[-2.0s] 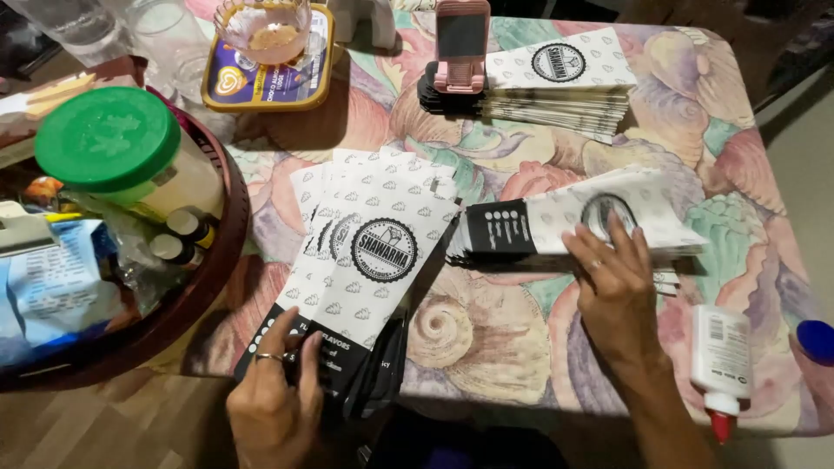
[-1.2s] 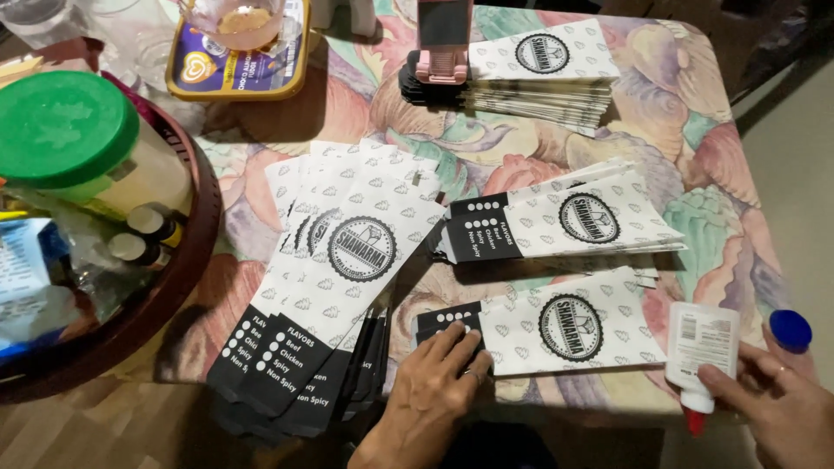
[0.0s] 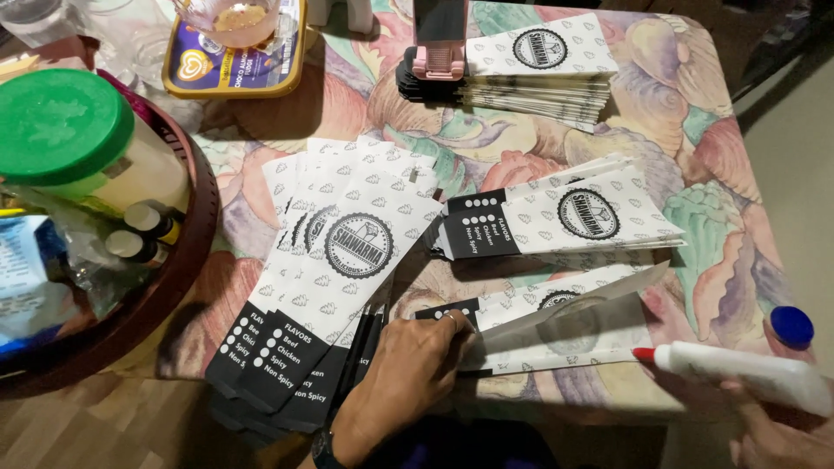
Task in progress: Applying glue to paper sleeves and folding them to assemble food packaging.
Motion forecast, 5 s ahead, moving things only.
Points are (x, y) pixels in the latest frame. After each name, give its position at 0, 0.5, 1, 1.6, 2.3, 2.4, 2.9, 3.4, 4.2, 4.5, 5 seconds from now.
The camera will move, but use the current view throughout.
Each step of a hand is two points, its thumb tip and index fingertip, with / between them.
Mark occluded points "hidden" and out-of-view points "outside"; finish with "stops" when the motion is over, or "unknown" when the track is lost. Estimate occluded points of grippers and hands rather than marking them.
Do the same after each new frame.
white glue bottle with red nozzle: (740, 374) (526, 377) (741, 336) (720, 334) (720, 334) (720, 334) (720, 334) (764, 345) (758, 378) (728, 375) (515, 375)
black and white shawarma paper sleeve: (545, 330) (551, 315) (551, 325) (551, 320) (534, 352) (532, 358) (343, 266) stops
black and white shawarma paper sleeve: hidden hidden hidden hidden (510, 312) (510, 312) (510, 312) (540, 321) (550, 324) (546, 319) (545, 312)
left hand: (473, 338)/(462, 334) (467, 319)/(457, 325) (491, 386)/(502, 349) (477, 380)/(504, 357) (522, 408)/(507, 393) (519, 408)/(506, 381) (313, 309)/(289, 288) (490, 352)/(493, 345) (485, 321)/(470, 322) (483, 314)/(466, 320) (479, 304)/(469, 311)
right hand: (734, 378)/(727, 410) (536, 379)/(504, 359) (744, 367)/(763, 336) (564, 409)/(586, 337) (660, 348)/(658, 322) (664, 348)/(664, 323) (615, 374)/(610, 337) (755, 360)/(775, 341) (751, 381)/(788, 343) (725, 374)/(764, 346) (505, 397)/(522, 364)

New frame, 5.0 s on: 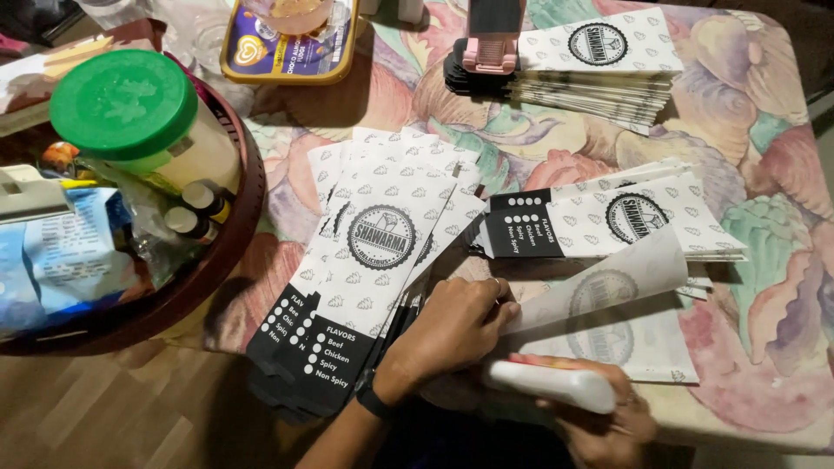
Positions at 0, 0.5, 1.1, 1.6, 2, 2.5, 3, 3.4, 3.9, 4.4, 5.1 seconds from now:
white glue bottle with red nozzle: (550, 383) (782, 384) (775, 372) (775, 372) (775, 372) (775, 372) (775, 372) (778, 383) (709, 395) (813, 406) (566, 391)
black and white shawarma paper sleeve: (582, 320) (584, 336) (580, 333) (590, 332) (575, 360) (373, 259) (361, 262) stops
black and white shawarma paper sleeve: (609, 224) (609, 224) (609, 224) (609, 224) (609, 224) (617, 222) (570, 339) (582, 336) (583, 334) (587, 340) (585, 333)
left hand: (510, 306)/(499, 312) (510, 384)/(531, 355) (491, 383)/(534, 367) (514, 386)/(514, 378) (529, 400)/(524, 397) (330, 313)/(313, 294) (506, 363)/(513, 349) (522, 369)/(527, 350) (486, 365)/(500, 332) (494, 360)/(493, 338) (513, 324)/(504, 324)
right hand: (533, 403)/(553, 371) (720, 412)/(705, 398) (567, 435)/(580, 367) (666, 403)/(683, 372) (711, 390)/(721, 371) (619, 274)/(617, 233) (611, 379)/(619, 352) (768, 401)/(815, 367) (696, 396)/(752, 388) (799, 405)/outside (548, 409)/(569, 375)

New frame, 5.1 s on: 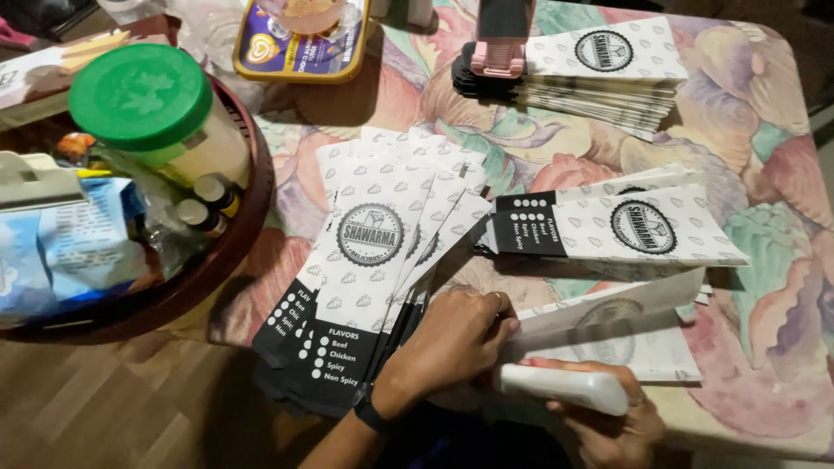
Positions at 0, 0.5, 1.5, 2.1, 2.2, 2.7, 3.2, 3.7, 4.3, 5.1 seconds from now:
white glue bottle with red nozzle: (563, 387) (761, 372) (755, 364) stops
black and white shawarma paper sleeve: (582, 332) (581, 342) (571, 349) (571, 347) (571, 348) (571, 348) (572, 351) (568, 347) (568, 346) (590, 385)
left hand: (512, 323)/(503, 323) (509, 380)/(520, 363) (513, 379)/(520, 375) (494, 364)/(494, 363) (493, 366)/(495, 362) (507, 387)/(524, 370) (512, 402)/(523, 374) (542, 373)/(520, 370) (502, 362)/(481, 302) (534, 415)/(537, 361)
right hand: (545, 406)/(566, 374) (742, 411)/(776, 373) (660, 409)/(640, 376) (631, 403)/(631, 390) (632, 403)/(633, 391) (607, 404)/(610, 383) (658, 406)/(653, 395) (566, 385)/(596, 308) (577, 393)/(627, 321) (756, 383)/(805, 348)

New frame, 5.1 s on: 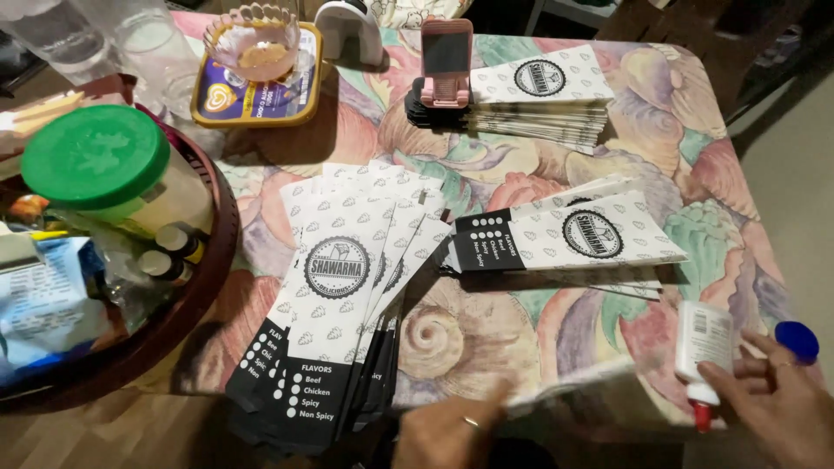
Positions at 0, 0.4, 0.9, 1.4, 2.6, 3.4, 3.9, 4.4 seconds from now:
white glue bottle with red nozzle: (704, 352) (706, 346) (706, 346) (777, 359) (691, 400) (535, 379) (703, 350) (694, 343)
black and white shawarma paper sleeve: (554, 392) (337, 298) stops
black and white shawarma paper sleeve: (567, 238) (565, 236) (546, 348) (551, 342) (547, 346) (542, 338) (549, 346) (549, 344)
left hand: (499, 429)/(499, 375) (311, 334)/(284, 306) (484, 385)/(488, 362) (474, 370)/(487, 351) (474, 341)/(465, 344) (471, 343)/(471, 346) (475, 381)/(485, 368) (471, 379)/(473, 375)
right hand: (709, 371)/(747, 332) (587, 290)/(579, 242) (606, 381)/(618, 353) (750, 389)/(787, 358) (677, 413)/(708, 414) (534, 398)/(545, 369) (712, 362)/(743, 351) (616, 395)/(607, 378)

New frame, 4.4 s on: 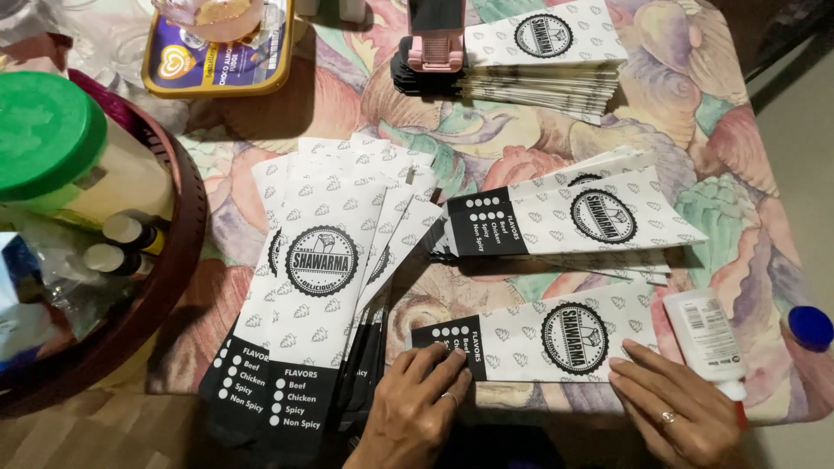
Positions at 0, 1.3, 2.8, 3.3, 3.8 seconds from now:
black and white shawarma paper sleeve: (549, 341) (548, 338) (550, 351) (443, 318) (312, 290)
left hand: (463, 377)/(465, 373) (478, 393)/(488, 377) (507, 398)/(493, 333) (370, 374)/(352, 332) (330, 316)/(311, 295)
right hand: (618, 393)/(610, 375) (630, 361)/(636, 366) (657, 439)/(687, 372) (587, 269)/(586, 221) (588, 273)/(589, 240)

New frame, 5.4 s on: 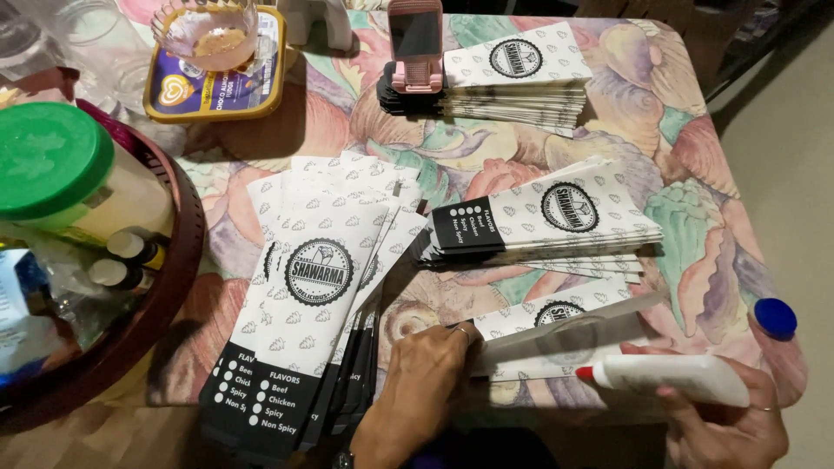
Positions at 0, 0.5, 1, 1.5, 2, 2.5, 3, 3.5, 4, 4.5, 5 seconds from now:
white glue bottle with red nozzle: (667, 375) (747, 375) (570, 381) (583, 368) (696, 337) (705, 343) (705, 343) (705, 343) (705, 343) (695, 326) (753, 362)
black and white shawarma paper sleeve: (541, 340) (546, 340) (555, 322) (552, 327) (544, 341) (545, 336) (547, 336) (541, 365) (332, 284) (346, 284) (346, 284)
black and white shawarma paper sleeve: (545, 214) (545, 214) (545, 214) (545, 214) (545, 214) (545, 214) (545, 214) (545, 214) (547, 231) (533, 334) (545, 332)
left hand: (439, 371)/(467, 344) (461, 361)/(465, 344) (478, 322)/(467, 331) (484, 340)/(483, 335) (483, 382)/(489, 373) (478, 395)/(497, 368) (462, 400)/(461, 364) (513, 397)/(511, 374) (281, 332)/(265, 317) (483, 375)/(485, 360) (477, 348)/(472, 346)
right hand: (665, 376)/(718, 366) (744, 376)/(787, 357) (550, 374)/(591, 363) (615, 389)/(604, 348) (677, 354)/(701, 326) (590, 368)/(588, 354) (615, 420)/(648, 358) (643, 328)/(647, 310) (578, 265)/(556, 243) (695, 341)/(711, 311) (746, 375)/(768, 325)

